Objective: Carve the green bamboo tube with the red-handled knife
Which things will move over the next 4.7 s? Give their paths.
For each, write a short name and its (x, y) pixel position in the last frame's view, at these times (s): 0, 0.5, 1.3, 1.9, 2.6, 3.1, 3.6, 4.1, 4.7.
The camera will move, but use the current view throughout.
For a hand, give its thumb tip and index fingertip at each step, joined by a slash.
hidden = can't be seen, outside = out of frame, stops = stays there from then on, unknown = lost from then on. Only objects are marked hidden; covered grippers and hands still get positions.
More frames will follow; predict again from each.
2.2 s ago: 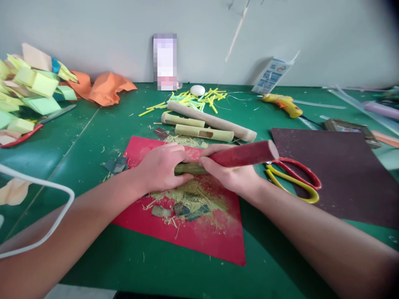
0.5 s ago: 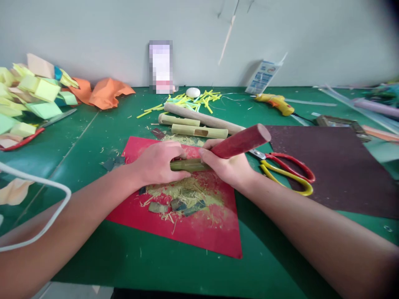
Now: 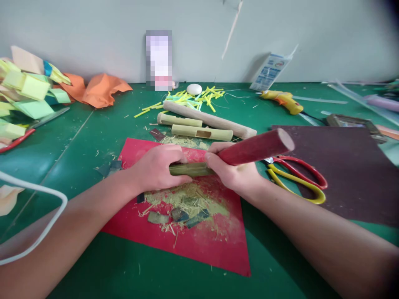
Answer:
red-handled knife: (251, 150) (252, 144) (226, 145) (226, 145) (240, 145) (247, 144) (249, 145) (251, 143) (249, 142)
right hand: (205, 156)/(214, 167) (203, 152)/(209, 164) (188, 158)/(192, 165) (188, 159)/(194, 165) (201, 159)/(209, 168) (206, 158)/(215, 168) (205, 158)/(215, 168) (205, 155)/(215, 166) (208, 157)/(214, 167)

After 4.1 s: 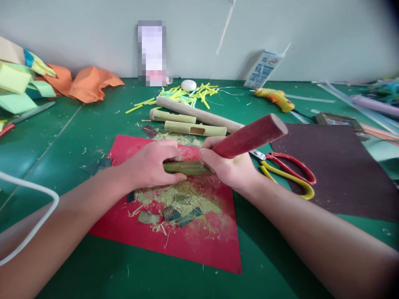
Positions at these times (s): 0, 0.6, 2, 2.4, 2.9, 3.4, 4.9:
red-handled knife: (244, 140) (242, 138) (243, 137) (238, 142) (232, 155) (243, 148) (224, 153)
right hand: (199, 152)/(209, 163) (201, 154)/(207, 164) (201, 153)/(208, 164) (199, 150)/(204, 158) (197, 156)/(206, 165) (199, 154)/(209, 166) (183, 158)/(184, 164)

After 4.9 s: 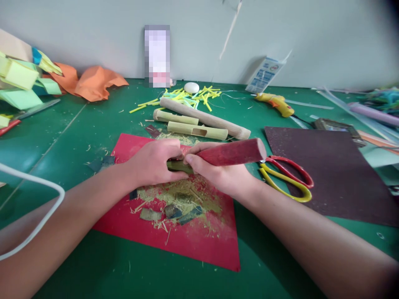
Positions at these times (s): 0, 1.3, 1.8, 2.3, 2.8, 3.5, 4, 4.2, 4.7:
red-handled knife: (226, 154) (251, 144) (221, 179) (155, 136) (161, 146) (169, 157) stops
green bamboo tube: (181, 167) (187, 166) (187, 170) (190, 167) (186, 169) (191, 167) (191, 168) (191, 168) (204, 164)
left hand: (188, 174)/(178, 165) (185, 173)/(180, 166) (213, 194)/(213, 156) (172, 144)/(179, 131) (175, 146)/(187, 143) (185, 159)/(193, 155) (185, 157)/(192, 155) (185, 158)/(193, 156) (193, 161)/(193, 131)
right hand: (186, 157)/(187, 163) (208, 151)/(213, 164) (200, 158)/(206, 163) (197, 160)/(200, 145) (198, 172)/(197, 164) (196, 173)/(191, 162) (196, 174)/(190, 161) (196, 174)/(191, 162) (192, 164)/(191, 146)

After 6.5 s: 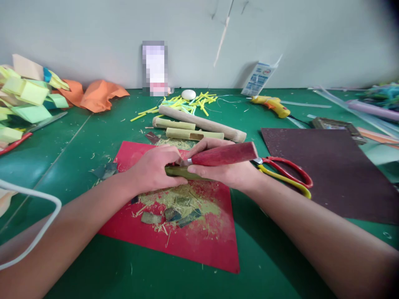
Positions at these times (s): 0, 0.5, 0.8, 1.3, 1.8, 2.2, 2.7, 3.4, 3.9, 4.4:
red-handled knife: (222, 155) (223, 155) (223, 156) (223, 162) (232, 160) (247, 157) (230, 165) (223, 167) (237, 161) (248, 162)
right hand: (187, 170)/(190, 160) (190, 164)/(191, 160) (188, 166)/(189, 163) (190, 168)/(190, 165) (197, 161)/(199, 167) (209, 156)/(216, 166) (196, 164)/(194, 164) (192, 168)/(190, 168) (201, 160)/(204, 167) (208, 157)/(209, 165)

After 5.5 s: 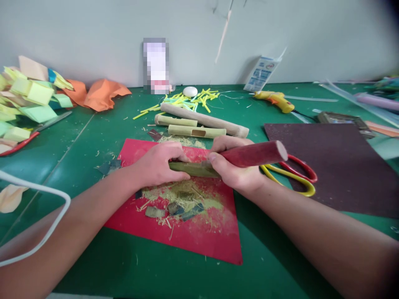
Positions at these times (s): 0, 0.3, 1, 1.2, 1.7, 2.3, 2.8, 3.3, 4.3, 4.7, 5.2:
red-handled knife: (248, 155) (253, 153) (226, 158) (225, 158) (251, 157) (228, 157) (226, 156) (251, 152) (220, 153) (222, 157) (245, 155)
right hand: (209, 155)/(217, 165) (213, 152)/(220, 162) (193, 160)/(194, 160) (192, 161)/(193, 161) (211, 154)/(220, 165) (193, 159)/(195, 161) (191, 160)/(194, 160) (211, 152)/(220, 162) (188, 161)/(192, 160) (190, 160)/(192, 162) (210, 152)/(218, 164)

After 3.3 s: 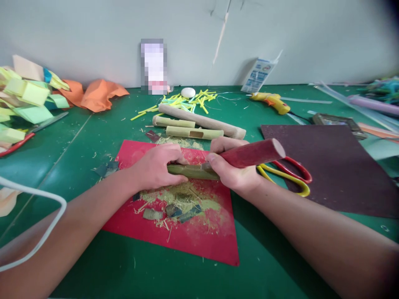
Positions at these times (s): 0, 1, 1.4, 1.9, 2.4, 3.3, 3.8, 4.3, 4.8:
red-handled knife: (246, 154) (217, 155) (218, 159) (241, 158) (242, 159) (219, 159) (219, 156) (222, 161) (250, 158)
right hand: (208, 155)/(217, 164) (185, 164)/(189, 162) (187, 163)/(189, 164) (207, 154)/(214, 166) (204, 155)/(205, 163) (190, 162)/(190, 159) (189, 160)/(189, 157) (192, 160)/(192, 161) (210, 156)/(214, 161)

